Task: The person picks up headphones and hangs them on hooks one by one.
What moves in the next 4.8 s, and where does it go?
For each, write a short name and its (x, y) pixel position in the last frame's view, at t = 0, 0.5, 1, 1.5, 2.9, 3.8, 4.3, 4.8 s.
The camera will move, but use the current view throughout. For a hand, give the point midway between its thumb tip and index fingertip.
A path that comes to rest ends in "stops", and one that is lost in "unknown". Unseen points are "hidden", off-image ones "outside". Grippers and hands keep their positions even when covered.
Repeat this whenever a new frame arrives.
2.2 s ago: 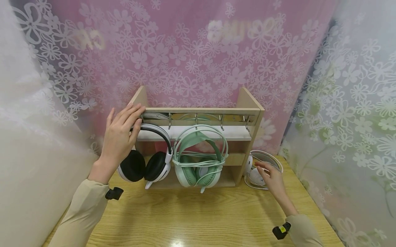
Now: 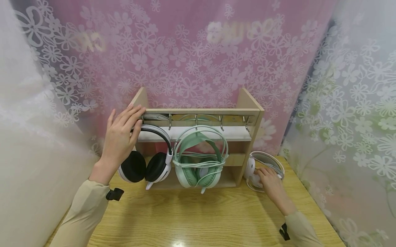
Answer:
white headphones with gray cable: (264, 171) (264, 175) (264, 180) (265, 183) stops
right hand: (261, 175) (260, 180) (262, 186) (264, 186) (292, 164) (287, 179) (285, 179) (284, 177)

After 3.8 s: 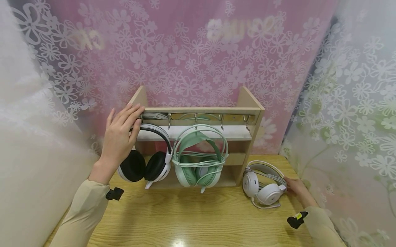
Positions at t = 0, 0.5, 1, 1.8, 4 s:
white headphones with gray cable: (264, 183) (265, 183) (265, 183) (265, 185) (268, 190)
right hand: (287, 179) (286, 179) (284, 176) (287, 177) (293, 171)

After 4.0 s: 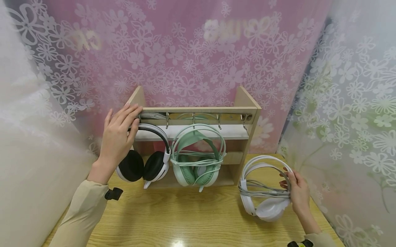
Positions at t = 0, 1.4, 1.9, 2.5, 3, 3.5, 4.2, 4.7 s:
white headphones with gray cable: (265, 188) (261, 170) (257, 165) (253, 162) (252, 160) (253, 156) stops
right hand: (289, 169) (288, 147) (284, 142) (279, 140) (277, 137) (278, 136) (279, 138) (280, 140)

